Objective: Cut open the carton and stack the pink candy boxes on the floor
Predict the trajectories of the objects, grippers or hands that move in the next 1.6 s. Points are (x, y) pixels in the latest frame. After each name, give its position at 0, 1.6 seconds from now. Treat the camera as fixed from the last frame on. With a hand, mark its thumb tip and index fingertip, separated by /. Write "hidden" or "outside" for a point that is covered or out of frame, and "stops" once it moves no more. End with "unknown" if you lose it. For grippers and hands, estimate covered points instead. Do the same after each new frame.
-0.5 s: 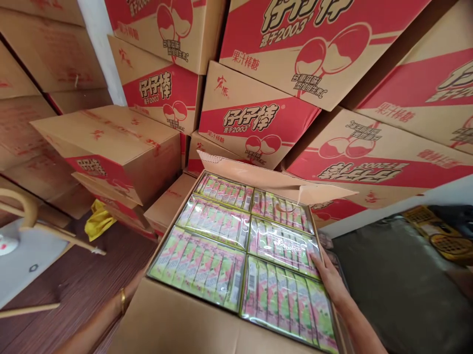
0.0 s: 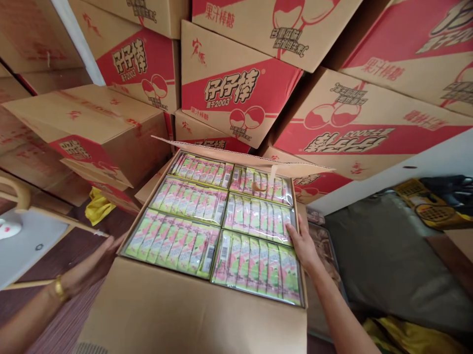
brown cardboard carton: (214, 241) (217, 211)
left hand: (119, 248)/(136, 232) (159, 136)/(159, 130)
right hand: (288, 224)/(298, 215) (291, 245)/(303, 234)

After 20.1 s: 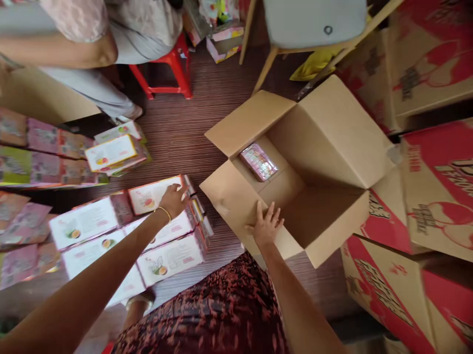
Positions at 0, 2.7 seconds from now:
brown cardboard carton: (296, 177) (280, 159)
left hand: (188, 195)/(189, 185) (250, 176)/(250, 179)

